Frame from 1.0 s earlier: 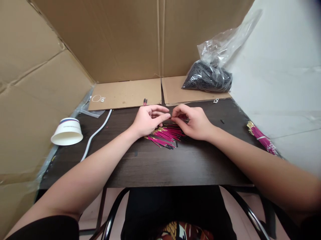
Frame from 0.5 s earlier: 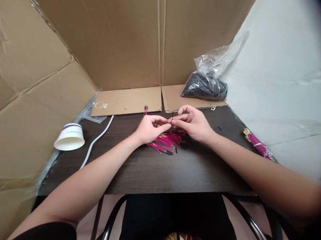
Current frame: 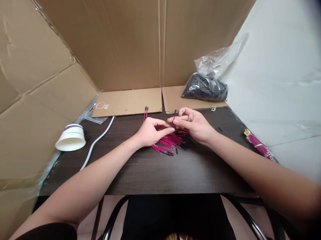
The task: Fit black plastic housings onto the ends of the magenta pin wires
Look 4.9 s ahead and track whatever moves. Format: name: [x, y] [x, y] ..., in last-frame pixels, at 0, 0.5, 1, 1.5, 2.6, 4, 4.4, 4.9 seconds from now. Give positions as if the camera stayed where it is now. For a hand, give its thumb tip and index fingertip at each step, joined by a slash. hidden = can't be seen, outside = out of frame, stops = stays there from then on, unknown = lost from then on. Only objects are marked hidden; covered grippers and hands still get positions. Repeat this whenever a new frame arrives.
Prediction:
magenta pin wire: [174, 119] [143, 109] [145, 114] hidden [145, 118] [145, 118] [145, 118] hidden
black plastic housing: [176, 111] [142, 103] [146, 109] stops
magenta pin wire: hidden hidden hidden [172, 132] [174, 131] [173, 121] stops
black plastic housing: hidden hidden hidden hidden hidden [173, 153] [171, 138] [166, 122]
left hand: [175, 130]/[173, 131] [145, 115]/[142, 119] [146, 120]/[144, 123] [148, 119]/[146, 122] [168, 156]/[169, 154] [169, 153]/[172, 156] [169, 140]/[169, 142] [165, 123]/[165, 124]
right hand: [173, 121]/[181, 117] [174, 126]/[177, 121] [174, 127]/[176, 124] [176, 130]/[178, 131] [179, 136]/[180, 138] [177, 120]/[177, 124] stops

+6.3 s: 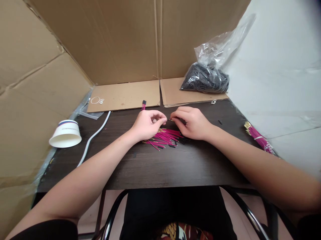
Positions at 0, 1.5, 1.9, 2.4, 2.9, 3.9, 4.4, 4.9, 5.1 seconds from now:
magenta pin wire: [170, 119] [170, 116] [150, 105] [142, 108] [142, 108] [142, 112] [142, 112] hidden hidden
black plastic housing: [167, 120] [173, 108] [151, 98] [143, 102] stops
magenta pin wire: hidden hidden hidden [173, 121] [175, 122] [170, 122] [170, 122] [170, 115] [170, 114]
black plastic housing: hidden hidden hidden hidden hidden hidden [164, 148] [163, 116] [163, 115]
left hand: [166, 120]/[166, 122] [172, 122]/[170, 123] [151, 111]/[149, 115] [144, 111]/[142, 115] [145, 111]/[142, 114] [166, 149]/[164, 146] [160, 148]/[164, 151] [163, 117]/[163, 119] [162, 116]/[163, 118]
right hand: [174, 118]/[170, 121] [169, 114]/[171, 119] [173, 120]/[175, 120] [175, 122]/[177, 121] [177, 123]/[181, 124] [173, 121]/[173, 123] [172, 121]/[171, 124] [173, 115]/[172, 118] [173, 115]/[174, 118]

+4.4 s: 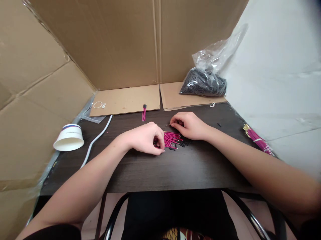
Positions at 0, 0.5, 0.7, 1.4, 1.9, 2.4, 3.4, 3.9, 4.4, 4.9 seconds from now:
magenta pin wire: [171, 125] [171, 118] [170, 118] [171, 120] [172, 120] [172, 120] [170, 122] [170, 123] [170, 123] [172, 120]
black plastic housing: [164, 151] [163, 119] [164, 118] [166, 122] [166, 120] [166, 121] [168, 122] [168, 123] [169, 123] [172, 111]
left hand: [160, 151]/[164, 154] [163, 121]/[163, 122] [163, 119]/[163, 121] [166, 124]/[166, 126] [165, 121]/[166, 120] [166, 121]/[167, 120] [167, 124]/[167, 122] [167, 123]/[168, 123] [168, 124]/[168, 121] [171, 126]/[170, 125]
right hand: [172, 125]/[171, 127] [173, 119]/[172, 121] [173, 119]/[173, 121] [175, 121]/[175, 123] [176, 121]/[175, 123] [176, 121]/[175, 123] [175, 122]/[173, 125] [174, 123]/[172, 125] [173, 123]/[173, 125] [170, 117]/[172, 120]

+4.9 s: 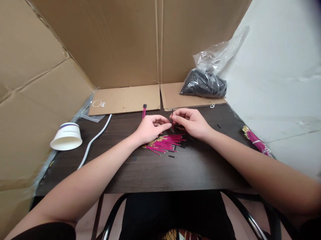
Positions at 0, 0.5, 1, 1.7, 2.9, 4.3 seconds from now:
magenta pin wire: [173, 120] [160, 112] [143, 111] hidden [143, 115] hidden
black plastic housing: [173, 111] [160, 106] [144, 105] [144, 106] [144, 106] hidden
magenta pin wire: hidden hidden hidden [181, 129] [176, 129] [174, 127]
left hand: [171, 126]/[170, 125] [161, 117]/[159, 121] [144, 116]/[141, 119] [161, 124]/[157, 125] [169, 149]/[170, 153] [165, 125]/[167, 123]
right hand: [170, 117]/[172, 121] [171, 120]/[170, 118] [174, 124]/[173, 122] [185, 127]/[188, 129] [179, 129]/[182, 131] [176, 127]/[177, 127]

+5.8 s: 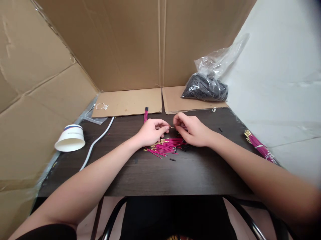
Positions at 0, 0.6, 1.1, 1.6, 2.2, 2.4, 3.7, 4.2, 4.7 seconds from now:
magenta pin wire: [174, 127] [172, 127] [172, 127] [172, 127] [173, 125] [173, 126] [168, 117] [148, 116] [148, 117]
black plastic housing: [169, 127] [170, 127] [170, 127] [170, 127] [170, 125] [171, 126] [171, 108] [149, 109] [148, 109]
left hand: [168, 128]/[170, 129] [169, 128]/[171, 129] [169, 128]/[171, 130] [169, 128]/[171, 130] [168, 127]/[169, 128] [168, 127]/[170, 128] [166, 125]/[165, 128] [148, 120]/[146, 124] [147, 120]/[145, 125]
right hand: [179, 128]/[176, 127] [177, 128]/[176, 128] [177, 127]/[176, 129] [177, 127]/[175, 129] [176, 126]/[176, 128] [176, 127]/[176, 129] [173, 120]/[173, 121] [176, 125]/[175, 126] [184, 125]/[187, 126]

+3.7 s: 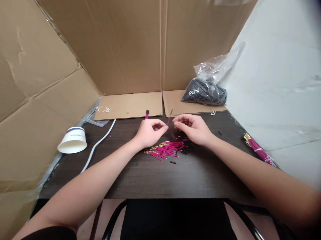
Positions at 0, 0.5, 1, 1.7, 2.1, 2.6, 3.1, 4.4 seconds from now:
magenta pin wire: [169, 121] [149, 119] stops
black plastic housing: [172, 112] [150, 112] stops
magenta pin wire: hidden hidden [182, 130] [183, 130] [180, 127] [176, 124] [176, 126] [175, 127]
black plastic housing: [173, 163] [173, 163] [173, 163] [173, 163] [173, 163] [174, 161] [174, 161] [170, 142]
left hand: [167, 128]/[166, 131] [149, 123]/[147, 127] [148, 123]/[146, 128] [167, 137]/[165, 137] [174, 148]/[172, 148] [173, 162]/[175, 163] [172, 161]/[172, 164] [168, 144]/[167, 145]
right hand: [174, 124]/[173, 124] [176, 128]/[176, 129] [184, 129]/[187, 129] [186, 131]/[188, 132] [184, 127]/[184, 129] [179, 124]/[177, 127] [179, 125]/[177, 128] [178, 126]/[177, 129]

